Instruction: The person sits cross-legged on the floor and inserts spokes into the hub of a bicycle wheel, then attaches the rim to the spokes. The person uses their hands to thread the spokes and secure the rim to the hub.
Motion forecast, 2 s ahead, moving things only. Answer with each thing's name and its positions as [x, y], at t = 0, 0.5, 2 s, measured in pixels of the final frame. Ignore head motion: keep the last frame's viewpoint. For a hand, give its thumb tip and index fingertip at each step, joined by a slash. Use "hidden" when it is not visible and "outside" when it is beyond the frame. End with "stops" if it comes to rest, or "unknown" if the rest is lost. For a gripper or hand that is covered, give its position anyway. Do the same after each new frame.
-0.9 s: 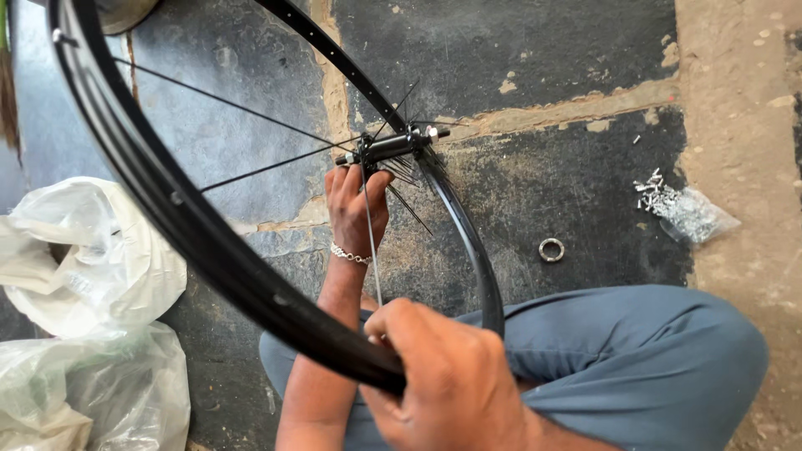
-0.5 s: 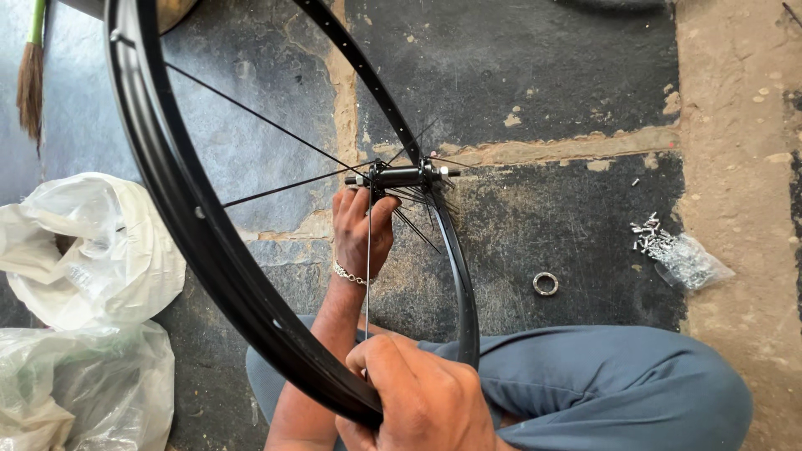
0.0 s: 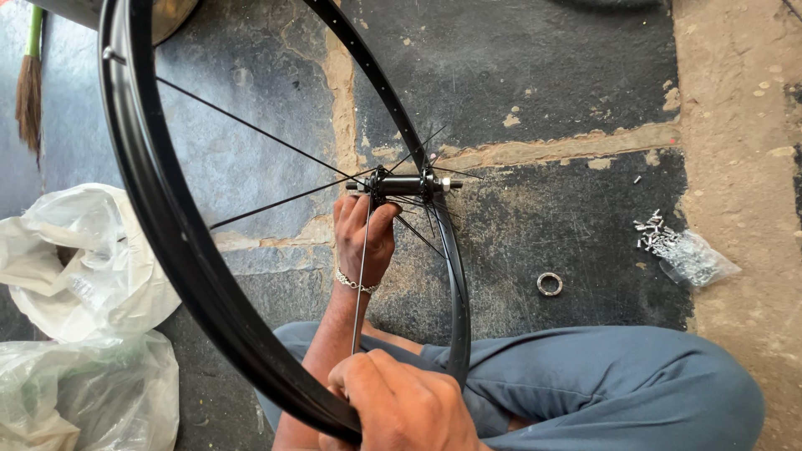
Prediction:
black bicycle wheel rim: [188, 257] [175, 254] [389, 219]
black wheel hub with spokes: [402, 185] [400, 186] [434, 182]
left hand: [387, 211]/[393, 209] [387, 206]/[393, 207] [419, 210]/[415, 213]
right hand: [337, 381]/[352, 388] [322, 394]/[351, 393] [421, 388]/[435, 383]

